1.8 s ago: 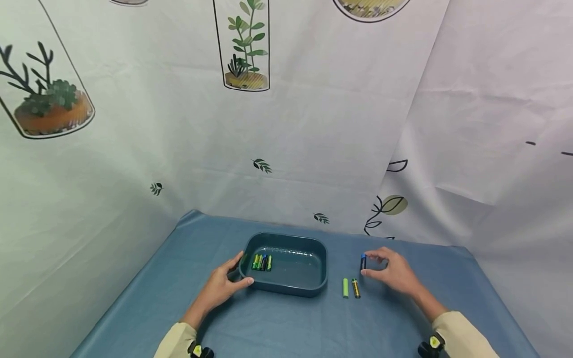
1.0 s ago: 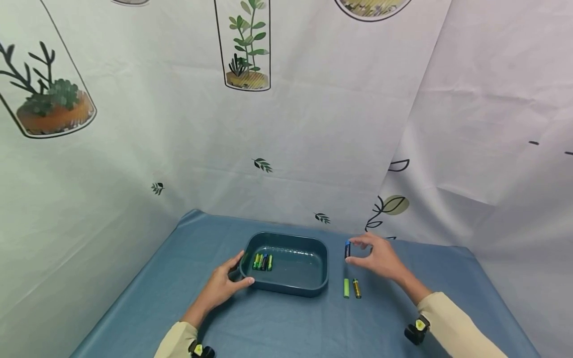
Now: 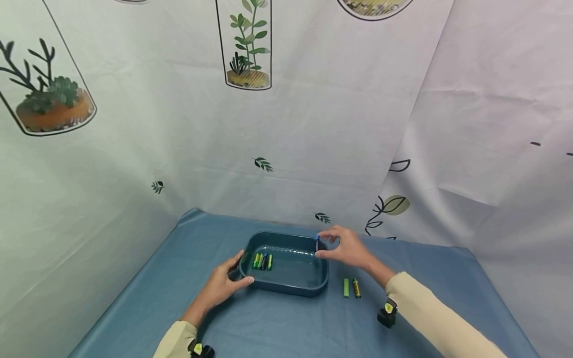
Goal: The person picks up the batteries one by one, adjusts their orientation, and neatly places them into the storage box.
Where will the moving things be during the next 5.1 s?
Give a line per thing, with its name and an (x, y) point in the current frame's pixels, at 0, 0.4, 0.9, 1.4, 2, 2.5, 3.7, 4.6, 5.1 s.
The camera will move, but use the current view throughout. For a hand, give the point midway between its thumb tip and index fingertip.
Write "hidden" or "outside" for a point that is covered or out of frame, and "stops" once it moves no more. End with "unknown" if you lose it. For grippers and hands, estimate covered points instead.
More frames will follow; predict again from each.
blue and black battery: (317, 244) (308, 241) (300, 239) (292, 241) (285, 245) (280, 247) (275, 255) stops
right hand: (312, 248) (304, 246) (295, 243) (288, 244) (280, 249) (275, 251) (269, 259) (268, 263) (268, 265)

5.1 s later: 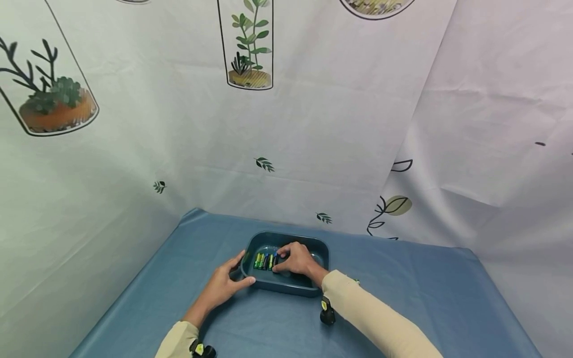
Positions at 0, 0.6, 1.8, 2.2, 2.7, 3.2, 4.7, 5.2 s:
right hand: (269, 265) (269, 266) (270, 265) (270, 263) (279, 247) (315, 245) (355, 286) (354, 290)

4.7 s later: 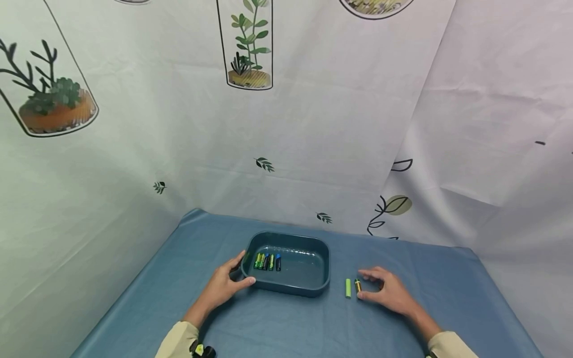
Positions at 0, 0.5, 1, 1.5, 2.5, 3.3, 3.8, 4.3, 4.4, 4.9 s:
yellow and black battery: (358, 287) (358, 287) (359, 289) (359, 289) (359, 274) (343, 254) (330, 243) (316, 243) (313, 244) (301, 245)
right hand: (355, 286) (355, 290) (354, 292) (354, 293) (354, 278) (340, 258) (326, 247) (312, 247) (309, 247) (297, 248)

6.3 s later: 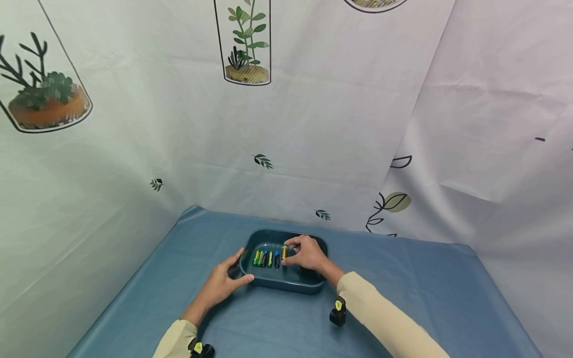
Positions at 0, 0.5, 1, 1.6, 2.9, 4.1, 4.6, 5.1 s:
right hand: (279, 257) (276, 259) (275, 261) (272, 265) (271, 264) (304, 248) (333, 259) (345, 275)

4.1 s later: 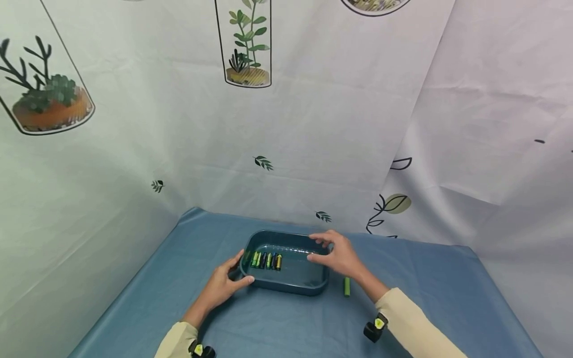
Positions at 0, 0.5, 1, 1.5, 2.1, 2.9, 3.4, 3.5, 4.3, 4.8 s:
light green battery: (347, 286) (347, 286) (347, 286) (347, 286) (347, 286) (348, 286) (351, 283) (352, 282) (351, 267) (341, 258)
right hand: (304, 250) (333, 260) (345, 276) (344, 285) (343, 290) (344, 291) (346, 288) (347, 288) (346, 273) (337, 263)

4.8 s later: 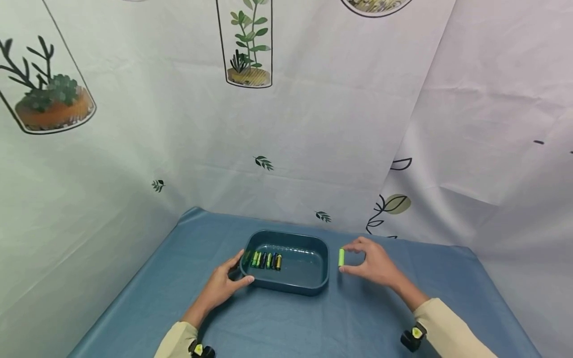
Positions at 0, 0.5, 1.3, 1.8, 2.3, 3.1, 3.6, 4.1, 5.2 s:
light green battery: (341, 258) (329, 252) (313, 247) (306, 247) (297, 248) (293, 247) (289, 247) (284, 251) (285, 259)
right hand: (337, 263) (325, 257) (309, 252) (301, 251) (293, 252) (289, 251) (284, 252) (279, 256) (279, 262)

